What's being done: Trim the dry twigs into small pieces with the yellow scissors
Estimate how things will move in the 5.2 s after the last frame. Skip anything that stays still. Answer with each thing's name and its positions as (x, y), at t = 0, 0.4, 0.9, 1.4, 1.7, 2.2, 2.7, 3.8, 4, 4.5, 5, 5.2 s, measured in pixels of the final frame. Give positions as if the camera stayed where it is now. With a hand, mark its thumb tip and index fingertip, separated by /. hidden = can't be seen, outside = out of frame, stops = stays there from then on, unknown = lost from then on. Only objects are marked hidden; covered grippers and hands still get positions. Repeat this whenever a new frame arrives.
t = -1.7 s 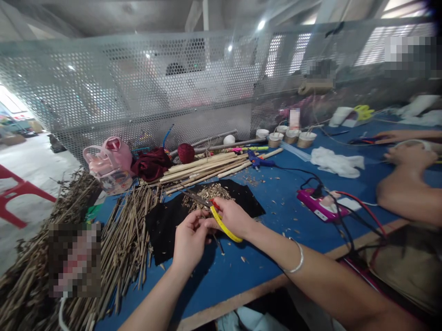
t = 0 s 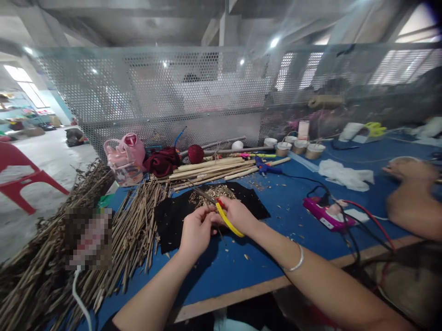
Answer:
yellow and red handled scissors: (218, 205) (217, 205) (216, 204) (216, 203) (217, 205) (217, 205) (216, 206) (214, 194) (213, 200) (214, 206) stops
thin dry twig: (214, 221) (212, 220) (210, 217) (210, 214) (211, 214) (211, 212) (212, 213) (208, 200) (208, 205) (209, 211) stops
left hand: (216, 214)/(219, 209) (218, 212)/(220, 212) (215, 210)/(217, 203) (213, 210)/(216, 213) (215, 210)/(218, 215) (215, 210)/(217, 204) (213, 210)/(215, 214) (209, 198)/(209, 196) (209, 202)/(209, 204) (211, 208)/(210, 211) (209, 207)/(209, 208) (210, 208)/(211, 205)
right hand: (209, 220)/(221, 211) (208, 222)/(217, 205) (208, 216)/(219, 207) (207, 221)/(217, 205) (207, 222)/(218, 205) (208, 219)/(218, 205) (208, 223)/(217, 205) (206, 212)/(215, 196) (206, 215)/(215, 198) (204, 225)/(215, 209) (206, 220)/(215, 205) (206, 224)/(214, 205)

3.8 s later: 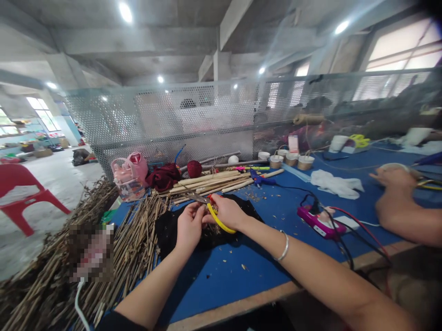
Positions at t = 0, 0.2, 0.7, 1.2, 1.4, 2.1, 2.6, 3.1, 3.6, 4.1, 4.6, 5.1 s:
yellow and red handled scissors: (210, 205) (210, 210) (210, 216) (210, 214) (210, 215) (210, 215) (210, 216) (210, 218) (210, 216) stops
thin dry twig: (204, 210) (204, 214) (206, 220) (203, 219) (204, 219) (202, 219) (201, 219) (202, 219) (202, 219) (204, 218) stops
left hand: (205, 207)/(205, 207) (205, 212)/(206, 214) (207, 217)/(207, 220) (205, 216)/(206, 218) (206, 217)/(208, 215) (202, 215)/(203, 219) (202, 215)/(206, 217) (203, 215)/(206, 219) (202, 215)/(205, 218) (206, 217)/(207, 215) (208, 218)/(211, 215) (207, 217)/(207, 215)
right hand: (203, 222)/(211, 207) (203, 225)/(211, 209) (201, 234)/(212, 219) (204, 230)/(212, 215) (203, 234)/(210, 216) (203, 227)/(214, 219) (204, 232)/(212, 216) (204, 232)/(213, 220) (205, 232)/(212, 216) (204, 226)/(213, 212) stops

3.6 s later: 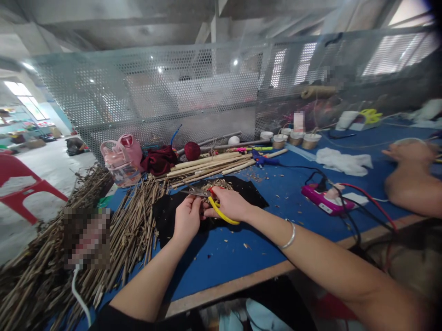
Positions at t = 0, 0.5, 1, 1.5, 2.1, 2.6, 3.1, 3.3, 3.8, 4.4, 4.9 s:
right hand: (205, 215)/(212, 198) (203, 208)/(213, 194) (202, 212)/(211, 196) (202, 209)/(213, 194) (203, 212)/(213, 195) (203, 208)/(213, 195) (203, 215)/(212, 196) (202, 213)/(212, 196) (202, 206)/(213, 197) (202, 210)/(213, 196) (202, 214)/(212, 196)

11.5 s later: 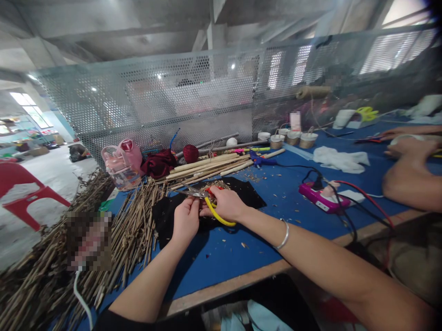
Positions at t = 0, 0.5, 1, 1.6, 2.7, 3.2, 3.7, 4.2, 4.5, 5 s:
left hand: (200, 199)/(206, 201) (199, 196)/(203, 198) (200, 197)/(202, 194) (199, 197)/(201, 197) (199, 198)/(204, 197) (198, 196)/(201, 196) (199, 198)/(198, 196) (199, 196)/(199, 194) (201, 198)/(204, 199) (199, 197)/(202, 197)

